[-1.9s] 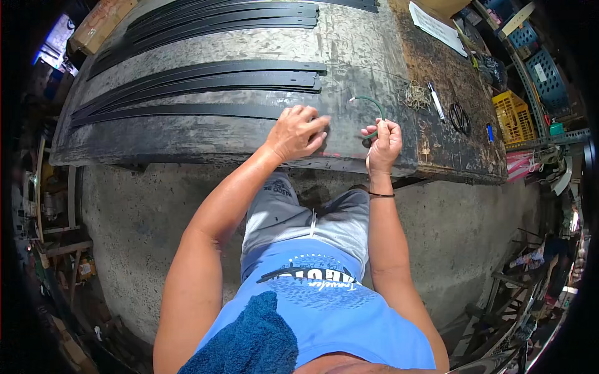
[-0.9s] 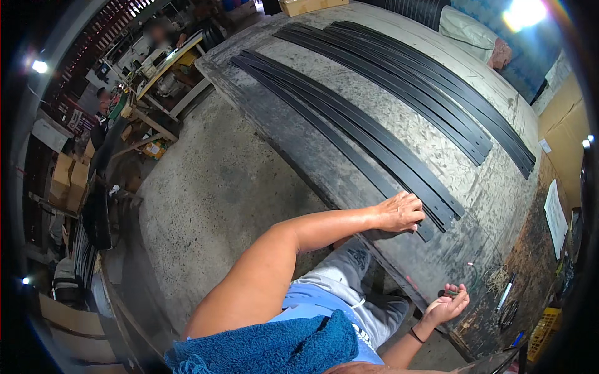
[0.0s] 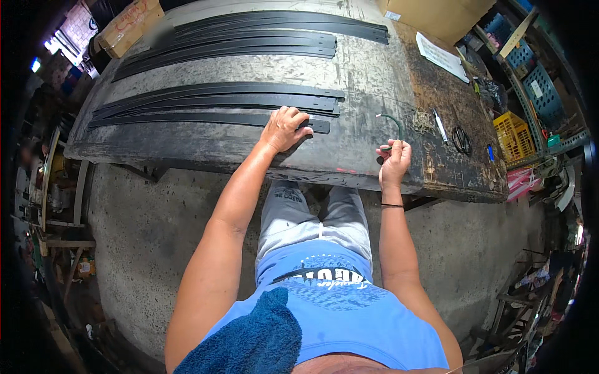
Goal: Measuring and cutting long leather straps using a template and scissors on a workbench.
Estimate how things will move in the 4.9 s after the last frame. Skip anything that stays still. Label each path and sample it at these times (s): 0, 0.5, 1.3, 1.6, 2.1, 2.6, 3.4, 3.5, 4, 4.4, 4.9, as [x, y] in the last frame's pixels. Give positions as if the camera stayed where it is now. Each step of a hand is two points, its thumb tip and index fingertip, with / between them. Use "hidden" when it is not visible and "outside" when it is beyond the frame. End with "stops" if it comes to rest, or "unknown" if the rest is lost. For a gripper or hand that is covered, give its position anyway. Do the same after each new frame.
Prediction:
green curved hand tool: [401, 131] [396, 128] [403, 131] [389, 124] [393, 130] [393, 133] [396, 136] [395, 135] [396, 136] [396, 133] [392, 129]
bunch of black leather straps: [197, 95] [197, 95] [197, 95] [197, 95] [189, 96] [202, 81] [206, 85] [206, 86] [204, 86] [208, 80] [208, 80]
left hand: [310, 132]/[307, 117] [309, 130]/[306, 116] [209, 106]/[186, 100] [197, 114]/[173, 103] [186, 110]/[157, 99] [194, 93]/[169, 85] [151, 83]/[141, 91] [152, 87]/[144, 90] [151, 87]/[142, 84] [167, 94]/[153, 98] [209, 116]/[209, 105]
right hand: [400, 141]/[394, 141] [397, 137]/[391, 138] [402, 141]/[396, 141] [390, 134]/[381, 135] [393, 139]/[386, 140] [391, 140]/[382, 143] [395, 143]/[386, 145] [393, 142]/[385, 144] [390, 142]/[386, 146] [384, 138]/[380, 144] [387, 139]/[384, 138]

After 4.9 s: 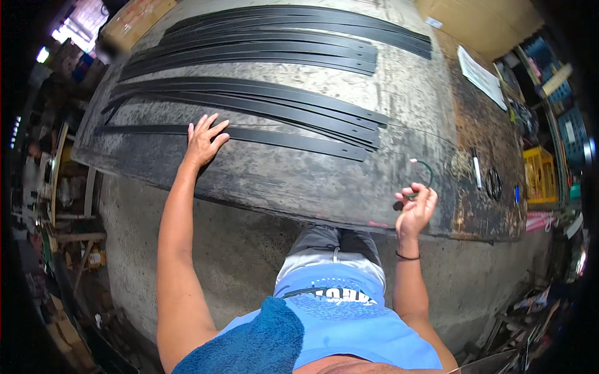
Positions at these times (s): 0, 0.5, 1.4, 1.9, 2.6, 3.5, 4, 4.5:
green curved hand tool: [431, 177] [432, 198] [481, 258] [462, 287] [406, 301] [408, 306] [469, 290] [472, 297]
long black leather strap: hidden [213, 102] [220, 182] [249, 183] [220, 132] [247, 147] stops
left hand: [227, 137]/[225, 123] [303, 120]/[300, 106] [387, 205]/[404, 186] [428, 262]/[439, 247] [338, 181]/[354, 170] [385, 201]/[386, 199] [382, 202]/[387, 197] [449, 207]/[447, 175]
right hand: [425, 189]/[421, 185] [440, 200]/[437, 198] [486, 262]/[484, 255] [453, 293]/[453, 290] [409, 303]/[409, 301] [414, 305]/[410, 306] [462, 295]/[465, 292] [463, 302]/[466, 300]

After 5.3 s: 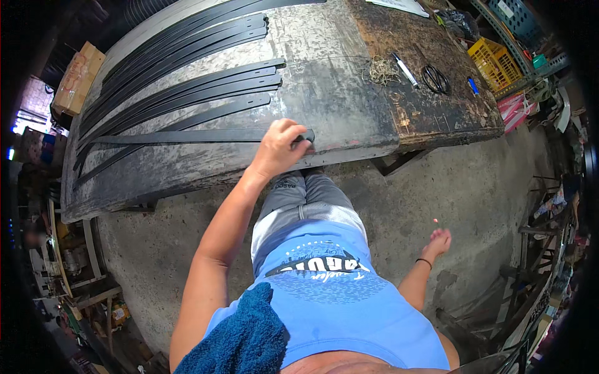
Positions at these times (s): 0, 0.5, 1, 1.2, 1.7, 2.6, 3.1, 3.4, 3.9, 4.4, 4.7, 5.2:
green curved hand tool: [440, 230] [400, 104] [337, 120] [335, 121] [335, 121] [336, 110] [336, 110] [335, 111] [336, 111] [347, 103] [352, 101] [352, 100]
left hand: [304, 136]/[303, 130] [304, 129]/[305, 127] [301, 129]/[301, 128] [302, 129]/[301, 127] [303, 128]/[301, 128] [299, 136]/[295, 134] [298, 132]/[296, 126] [297, 132]/[297, 125] [297, 131]/[298, 120] [305, 130]/[307, 118] [303, 132]/[302, 120] [311, 195]/[315, 166]
right hand: [445, 230]/[444, 228] [402, 118]/[400, 116] [342, 127]/[345, 128] [341, 127]/[344, 128] [341, 127]/[343, 127] [342, 116]/[344, 119] [341, 116]/[343, 119] [341, 116]/[343, 118] [341, 116]/[343, 119] [352, 111]/[351, 115] [358, 109]/[355, 110] [356, 108]/[354, 112]

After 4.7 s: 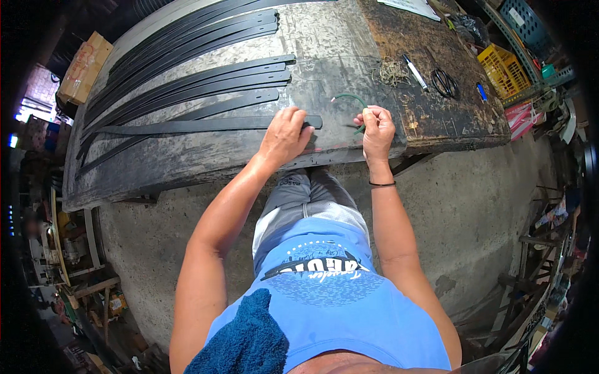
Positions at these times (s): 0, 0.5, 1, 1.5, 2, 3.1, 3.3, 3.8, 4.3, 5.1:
green curved hand tool: [361, 101] [361, 100] [362, 101] [343, 110] [340, 112] [339, 112] [340, 112] [340, 113] [357, 99] [339, 112]
long black leather strap: [174, 126] [176, 127] [170, 135] [169, 143] stops
left hand: [311, 130]/[310, 118] [316, 194]/[321, 164] [287, 118]/[285, 113] [295, 129]/[288, 127] [295, 129]/[289, 127] [295, 129]/[289, 128] [295, 128]/[289, 127] [294, 128]/[289, 126] [309, 141]/[314, 119] [306, 139]/[298, 124]
right hand: [367, 109]/[364, 110] [365, 108]/[363, 112] [368, 109]/[365, 111] [347, 118]/[349, 119] [345, 119]/[348, 120] [344, 118]/[347, 119] [344, 118]/[347, 120] [345, 119]/[347, 120] [363, 109]/[360, 111] [344, 119]/[347, 120]

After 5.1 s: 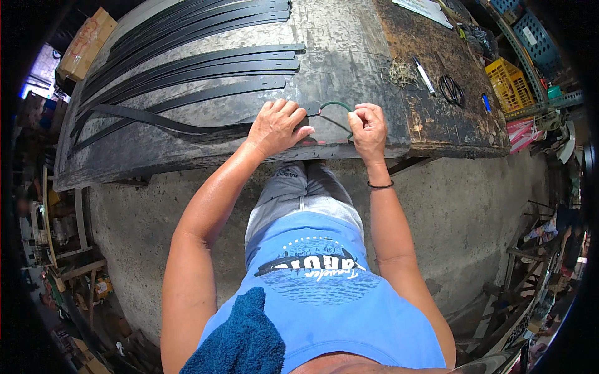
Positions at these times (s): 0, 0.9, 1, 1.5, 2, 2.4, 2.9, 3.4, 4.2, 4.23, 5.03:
green curved hand tool: [346, 107] [364, 93] [363, 90] [360, 89] [347, 92] [354, 91] [344, 97] [348, 94] [341, 100] stops
left hand: [310, 131]/[302, 115] [316, 132]/[317, 115] [315, 127]/[312, 116] [314, 109]/[313, 103] [311, 105]/[309, 104] [312, 104]/[311, 103] [309, 104]/[308, 103] [309, 104]/[309, 103] [310, 104]/[309, 104] [310, 105]/[309, 103] [307, 117]/[302, 117]
right hand: [351, 114]/[353, 116] [368, 102]/[365, 104] [367, 99]/[365, 101] [364, 98]/[361, 102] [352, 101]/[354, 105] [358, 100]/[358, 104] [347, 104]/[350, 108] [352, 102]/[353, 106] [344, 105]/[347, 108] stops

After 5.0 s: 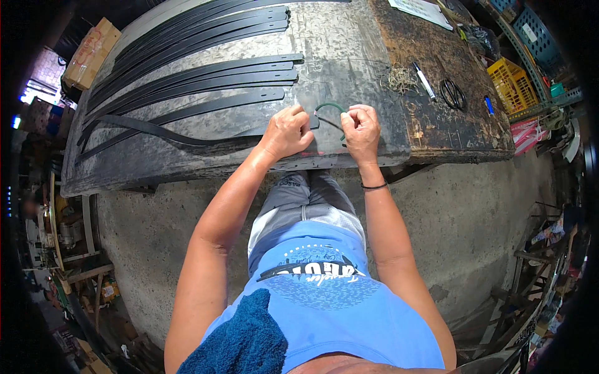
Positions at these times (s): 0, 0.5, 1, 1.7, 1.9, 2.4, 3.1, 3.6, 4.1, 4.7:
green curved hand tool: [340, 108] [339, 108] [360, 99] [364, 97] [363, 97] [352, 103] [343, 112] [354, 104] [365, 97] [386, 110]
long black leather strap: [177, 137] [177, 138] [177, 138] [177, 143] [176, 144] [176, 145] [178, 144] [178, 144] [179, 145] [162, 135]
left hand: [306, 127]/[301, 127] [304, 130]/[300, 128] [312, 128]/[306, 114] [305, 114]/[306, 114] [304, 116]/[307, 113] [308, 121]/[305, 117] [307, 124]/[305, 121] [307, 126]/[310, 122] [316, 135]/[314, 127] [328, 124]/[324, 114]
right hand: [344, 114]/[346, 118] [344, 115]/[346, 119] [364, 110]/[363, 111] [369, 109]/[366, 111] [368, 108]/[366, 111] [359, 113]/[358, 117] [346, 120]/[348, 122] [358, 114]/[358, 117] [372, 110]/[371, 108] [397, 104]/[385, 105]

